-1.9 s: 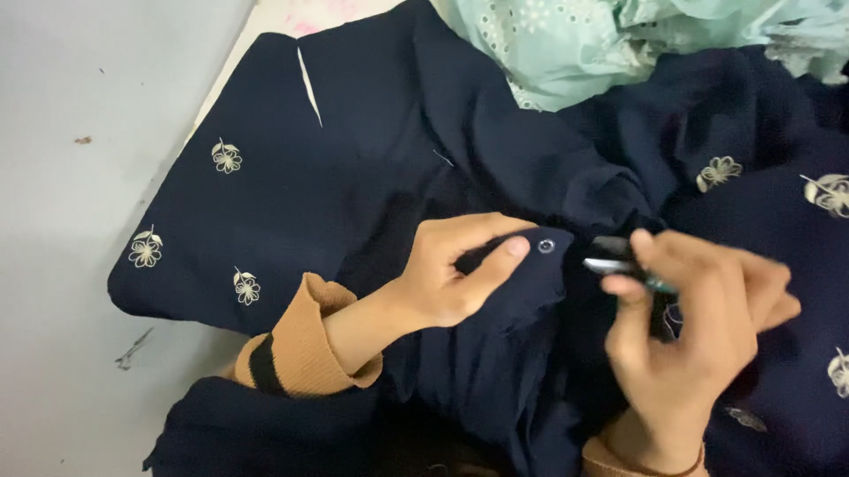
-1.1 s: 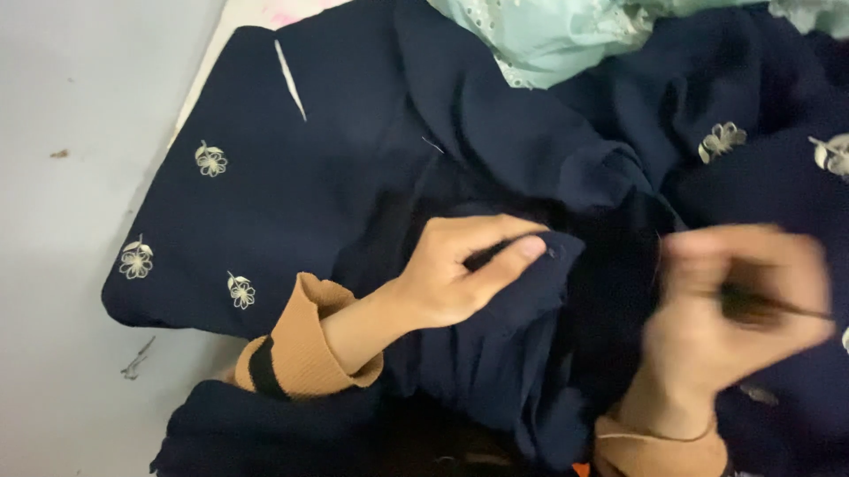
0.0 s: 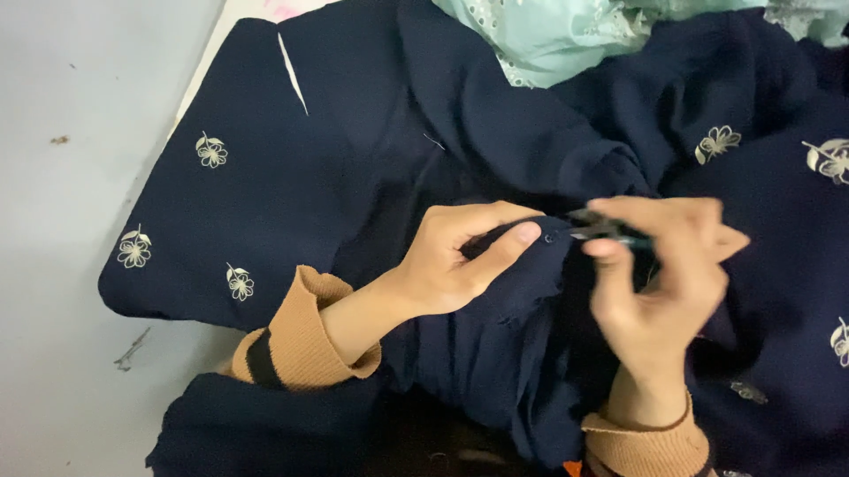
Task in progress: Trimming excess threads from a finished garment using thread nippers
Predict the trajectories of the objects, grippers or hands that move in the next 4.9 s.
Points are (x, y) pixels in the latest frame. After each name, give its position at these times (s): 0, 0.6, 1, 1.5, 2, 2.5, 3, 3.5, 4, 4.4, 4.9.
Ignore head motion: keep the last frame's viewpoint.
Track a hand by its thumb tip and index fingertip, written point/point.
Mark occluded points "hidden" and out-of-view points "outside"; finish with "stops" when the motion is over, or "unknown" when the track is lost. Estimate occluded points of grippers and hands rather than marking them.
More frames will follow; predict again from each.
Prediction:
thread nippers with teal handle: (610, 232) (606, 227) (577, 242) (563, 271) (549, 298) (643, 294) (639, 281) (636, 272) (688, 291) (635, 280) (566, 291)
navy garment with embroidered flowers: (511, 252) (512, 251) (510, 251) (513, 259) (511, 256) (521, 250) (536, 247) (531, 250) (510, 241) (510, 233) (513, 232)
left hand: (529, 231)/(547, 222) (532, 233)/(549, 223) (526, 229)/(546, 225) (545, 232)/(521, 251) (494, 197)/(468, 233) (541, 222)/(508, 252) (514, 200)/(495, 227) (554, 277)/(537, 261) (513, 214)/(517, 200) (530, 248)/(544, 259) (505, 229)/(501, 252)
right hand: (597, 228)/(595, 214) (607, 215)/(600, 217) (608, 228)/(591, 232) (746, 184)/(727, 211) (497, 263)/(531, 267) (598, 258)/(575, 256) (732, 250)/(706, 213) (585, 222)/(607, 210) (649, 218)/(644, 220) (557, 254)/(600, 207) (519, 243)/(543, 224)

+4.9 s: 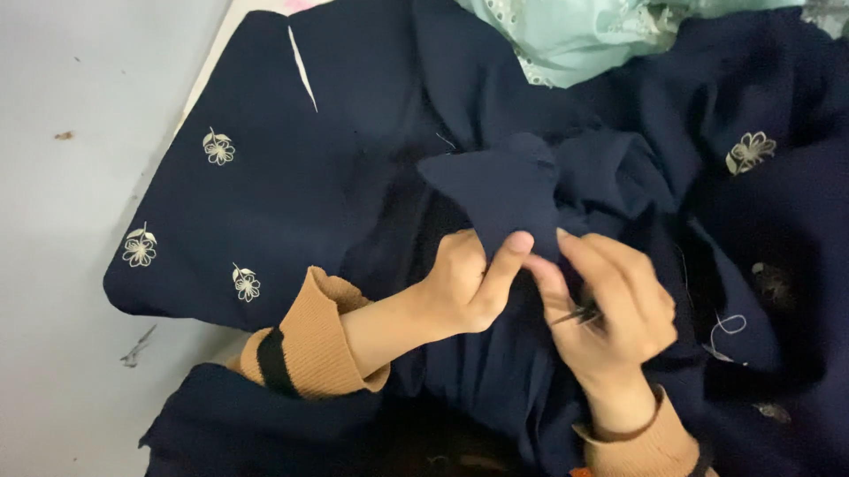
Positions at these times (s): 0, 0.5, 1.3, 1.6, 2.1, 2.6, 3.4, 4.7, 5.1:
thread nippers with teal handle: (584, 311) (694, 324) (674, 279) (774, 312) (680, 317) (818, 307) (672, 381) (650, 264) (828, 274)
navy garment with embroidered flowers: (528, 245) (527, 248) (528, 248) (538, 250) (539, 241) (541, 267) (533, 367) (533, 280) (519, 274)
left hand: (520, 243)/(514, 265) (523, 246)/(497, 285) (551, 258)/(513, 282) (548, 254)/(516, 276) (574, 278)/(529, 297) (558, 291)/(542, 311) outside/(485, 343) (556, 260)/(571, 251) (543, 233)/(550, 222)
right hand: (534, 258)/(561, 238) (645, 249)/(638, 255) (696, 216)/(672, 221) (735, 236)/(736, 255) (639, 287)/(607, 287) outside/(848, 221) (575, 323)/(601, 330) (640, 245)/(631, 244) (792, 264)/(776, 253)

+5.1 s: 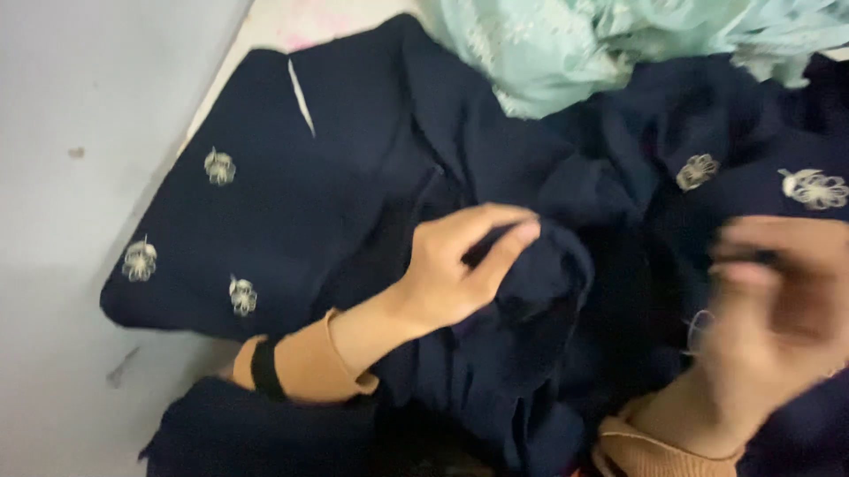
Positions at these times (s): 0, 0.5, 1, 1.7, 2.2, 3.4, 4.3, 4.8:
thread nippers with teal handle: (756, 260) (575, 318) (608, 313) (653, 307) (600, 250) (635, 240) (647, 281) (645, 295)
navy garment with embroidered flowers: (511, 268) (505, 245) (503, 234) (525, 251) (522, 253) (522, 260) (527, 256) (528, 254)
left hand: (531, 231)/(536, 223) (508, 200)/(516, 198) (508, 197)/(520, 191) (497, 230)/(558, 196) (552, 258)/(567, 261) (542, 244)/(538, 235) (480, 175)/(496, 177) (559, 298)/(563, 284)
right hand: (729, 251)/(718, 246) (501, 291)/(531, 270) unknown

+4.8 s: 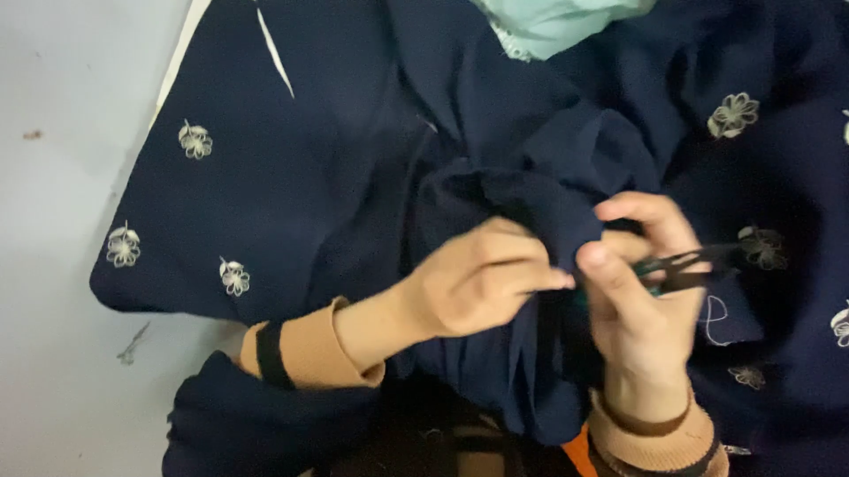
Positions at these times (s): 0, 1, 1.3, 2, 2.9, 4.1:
thread nippers with teal handle: (658, 272) (656, 272) (611, 270) (635, 300) (647, 253) (752, 395)
navy garment with embroidered flowers: (520, 228) (517, 236) (514, 236) (519, 238) (515, 237) (516, 330)
left hand: (555, 277)/(557, 266) (515, 258)/(504, 268) (512, 258)/(504, 273) (521, 258)/(515, 268) (506, 232)/(509, 248) (514, 315)/(506, 343)
right hand: (589, 245)/(611, 218) (630, 310)/(684, 225) (610, 253)/(613, 240) (562, 268)/(576, 272) (657, 283)/(667, 214) (709, 301)/(691, 291)

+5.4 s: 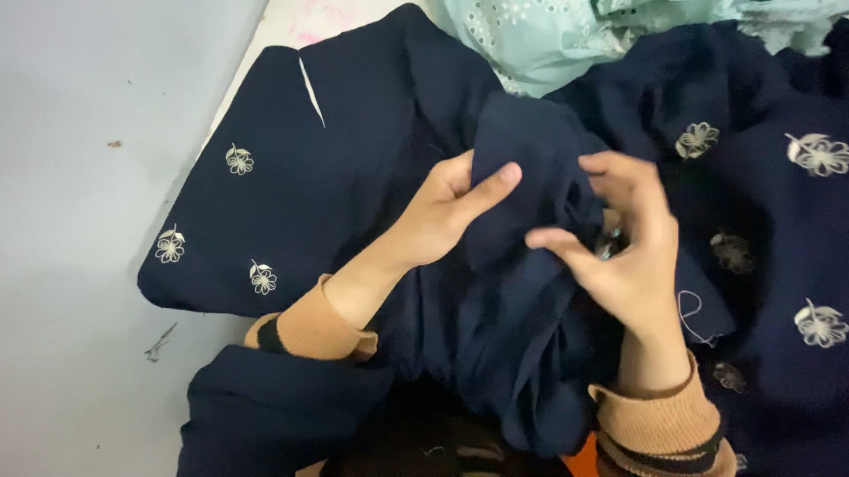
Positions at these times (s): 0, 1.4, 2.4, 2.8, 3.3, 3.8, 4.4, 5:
thread nippers with teal handle: (610, 244) (641, 244) (672, 269) (599, 253) (590, 250) (581, 247) (568, 255) (569, 219)
navy garment with embroidered flowers: (520, 238) (506, 228) (504, 221) (505, 222) (508, 220) (527, 229) (521, 243) (516, 261)
left hand: (509, 171)/(526, 171) (478, 209)/(481, 166) (496, 174)/(512, 174) (508, 186)/(513, 188) (516, 197)/(511, 196) (499, 178)/(507, 163) (526, 192)/(532, 174) (512, 179)/(505, 164)
right hand: (541, 225)/(597, 163) (575, 220)/(579, 225) (629, 207)/(630, 213) (539, 216)/(552, 212) (602, 241)/(572, 247) (546, 195)/(553, 177) (538, 208)/(529, 201) (526, 193)/(538, 185)

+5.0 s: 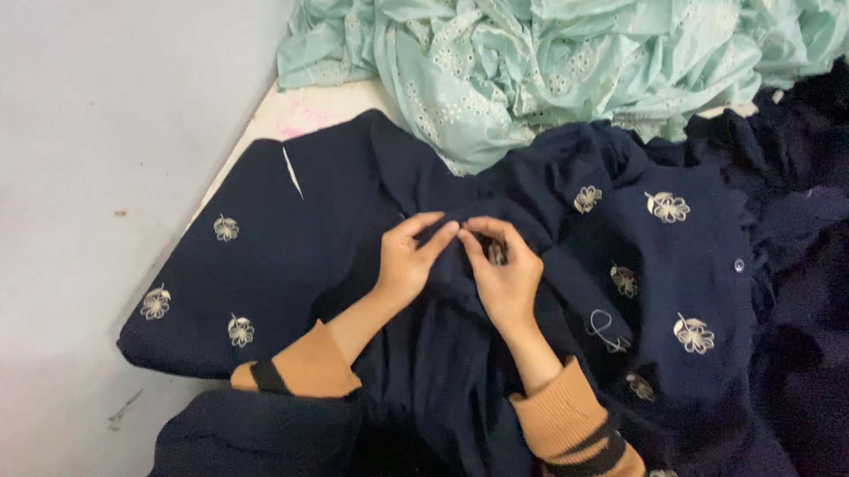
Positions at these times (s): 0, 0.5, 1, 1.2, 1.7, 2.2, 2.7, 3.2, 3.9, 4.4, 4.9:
thread nippers with teal handle: (496, 252) (479, 250) (496, 253) (500, 257) (526, 250) (536, 260) (556, 250) (550, 252) (542, 255) (503, 269) hidden
navy garment with embroidered flowers: (462, 289) (458, 294) (457, 300) (458, 297) (455, 284) (460, 269) (461, 271) (462, 264) (457, 263) (436, 285) (432, 309)
left hand: (455, 227)/(449, 217) (454, 233)/(457, 226) (438, 230)/(455, 232) (466, 280)/(473, 243) (458, 267)/(452, 225) (448, 245)/(444, 211) (446, 244)/(460, 237) (423, 243)/(424, 212) (429, 244)/(446, 221) (417, 261)/(442, 219) (431, 263)/(410, 207)
right hand: (464, 235)/(471, 228) (465, 240)/(463, 233) (465, 247)/(461, 233) (482, 242)/(459, 237) (491, 230)/(488, 228) (492, 243)/(495, 237) (537, 219)/(563, 259) (503, 263)/(490, 238) (525, 220)/(524, 217) (487, 241)/(479, 227) (397, 369)/(357, 356)

